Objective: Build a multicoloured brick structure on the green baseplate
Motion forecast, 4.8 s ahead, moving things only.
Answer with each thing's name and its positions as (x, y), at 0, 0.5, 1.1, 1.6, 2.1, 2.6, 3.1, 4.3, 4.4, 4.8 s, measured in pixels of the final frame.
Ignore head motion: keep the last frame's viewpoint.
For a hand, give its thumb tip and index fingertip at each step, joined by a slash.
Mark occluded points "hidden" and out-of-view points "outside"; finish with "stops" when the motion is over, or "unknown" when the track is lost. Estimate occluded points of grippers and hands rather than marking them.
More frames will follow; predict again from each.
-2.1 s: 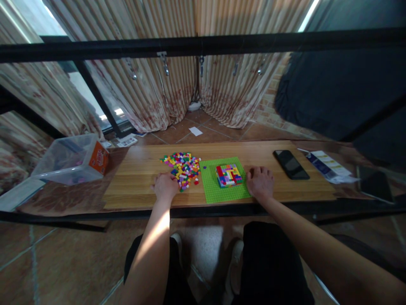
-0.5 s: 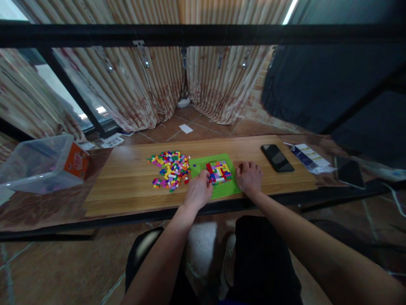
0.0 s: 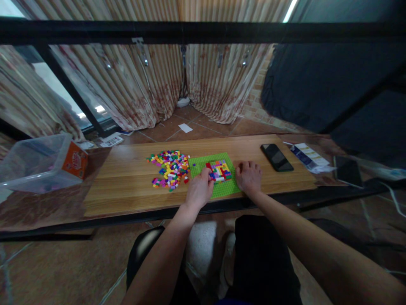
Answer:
left hand: (211, 182)/(213, 174) (211, 184)/(211, 177) (213, 177)/(210, 178) (213, 178)/(209, 177) (210, 176)/(210, 179) (219, 181)/(212, 167) (224, 189)/(220, 171) (199, 175)/(198, 169) (208, 180)/(206, 173) (210, 185)/(209, 172)

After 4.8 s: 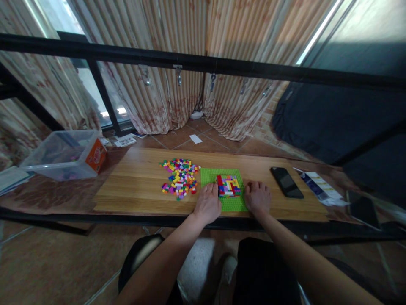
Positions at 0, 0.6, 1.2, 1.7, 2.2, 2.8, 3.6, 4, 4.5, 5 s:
green baseplate with brick structure: (225, 189) (227, 191) (228, 193) (230, 194) (227, 186) (225, 181) stops
yellow brick: hidden hidden hidden hidden hidden hidden hidden hidden (177, 175) (207, 173)
left hand: (218, 199)/(218, 185) (221, 195)/(221, 190) (234, 205)/(222, 180) (229, 204)/(223, 176) (218, 194)/(218, 172) (213, 187)/(214, 168) (169, 181)/(172, 178) (176, 183)/(178, 178) (180, 180)/(178, 180) (209, 177)/(206, 174)
right hand: (248, 186)/(249, 185) (252, 204)/(249, 196) (241, 224)/(239, 211) (245, 203)/(243, 195) (235, 184)/(235, 178) (232, 178)/(231, 172) (231, 173)/(230, 172) (231, 173)/(230, 173) (235, 171)/(233, 170) (211, 176)/(207, 174)

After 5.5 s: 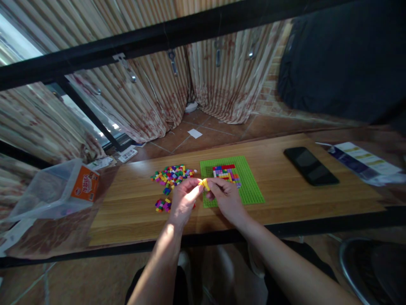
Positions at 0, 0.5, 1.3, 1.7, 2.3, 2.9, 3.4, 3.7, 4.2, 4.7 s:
yellow brick: (204, 183) (242, 158) (239, 163) (235, 163) (231, 166) (231, 167) (233, 166) stops
left hand: (205, 186)/(203, 183) (179, 189)/(181, 186) (197, 185)/(199, 180) (205, 188)/(208, 183) (204, 188)/(207, 184) (202, 188)/(206, 184) (201, 189)/(205, 185) (201, 190)/(205, 185) stops
right hand: (208, 182)/(202, 185) (245, 160)/(245, 158) (241, 165)/(238, 162) (238, 166)/(233, 164) (229, 171)/(229, 164) (230, 170)/(226, 163) (234, 170)/(231, 164) (234, 171)/(230, 165) stops

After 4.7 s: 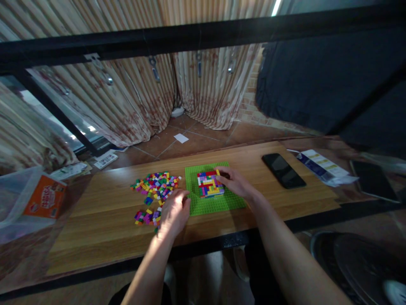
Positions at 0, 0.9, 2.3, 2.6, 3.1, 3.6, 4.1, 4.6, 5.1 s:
white brick: hidden hidden (162, 200) (173, 198) (170, 199) (161, 198) (164, 200) (167, 202) (167, 198)
left hand: (188, 199)/(191, 195) (153, 204)/(159, 199) (163, 204)/(166, 193) (178, 200)/(176, 187) (179, 200)/(177, 192) (168, 200)/(165, 191) (169, 202)/(167, 192) (172, 205)/(168, 197) (167, 198)/(168, 196)
right hand: (216, 178)/(212, 171) (228, 169)/(226, 168) (225, 167)/(223, 168) (187, 194)/(184, 191) (175, 196)/(175, 198) (172, 197)/(170, 198) (172, 196)/(169, 195) (168, 196)/(169, 203) (173, 201)/(168, 199)

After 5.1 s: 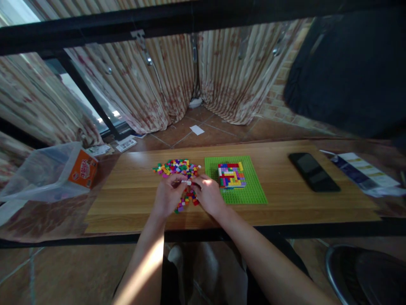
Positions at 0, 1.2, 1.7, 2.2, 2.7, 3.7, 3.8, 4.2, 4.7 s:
white brick: (188, 182) (228, 159) (233, 163) stops
left hand: (189, 182)/(189, 181) (196, 178)/(195, 173) (197, 180)/(196, 177) (194, 181)/(196, 178) (194, 182)/(195, 180) (186, 182)/(186, 173) (188, 180)/(187, 173) (187, 181)/(190, 179) (162, 180)/(167, 175)
right hand: (193, 186)/(188, 184) (234, 161)/(226, 159) (236, 161)/(230, 163) (236, 162)/(230, 164) (236, 164)/(228, 164) (243, 160)/(239, 159) stops

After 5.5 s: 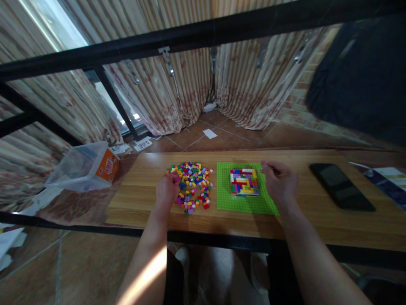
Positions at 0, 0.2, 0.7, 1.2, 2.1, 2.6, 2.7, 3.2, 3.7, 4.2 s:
pink brick: (177, 180) (175, 180) (219, 180) (224, 179) (252, 173) (252, 173) (253, 173) (252, 173) (253, 173) hidden
left hand: (178, 181)/(179, 180) (177, 180)/(178, 182) (217, 182)/(218, 175) (227, 180)/(222, 173) (229, 184)/(227, 178) (229, 184)/(227, 180) (229, 184)/(227, 180) (229, 186)/(227, 181) (216, 181)/(215, 177) (194, 183)/(196, 181)
right hand: (264, 164)/(260, 163) (265, 163)/(261, 163) (227, 180)/(221, 175) (225, 184)/(220, 183) (249, 174)/(249, 172) (248, 173)/(249, 168) (248, 174)/(249, 167) (247, 175)/(249, 168) (248, 175)/(249, 168) (238, 180)/(236, 179)

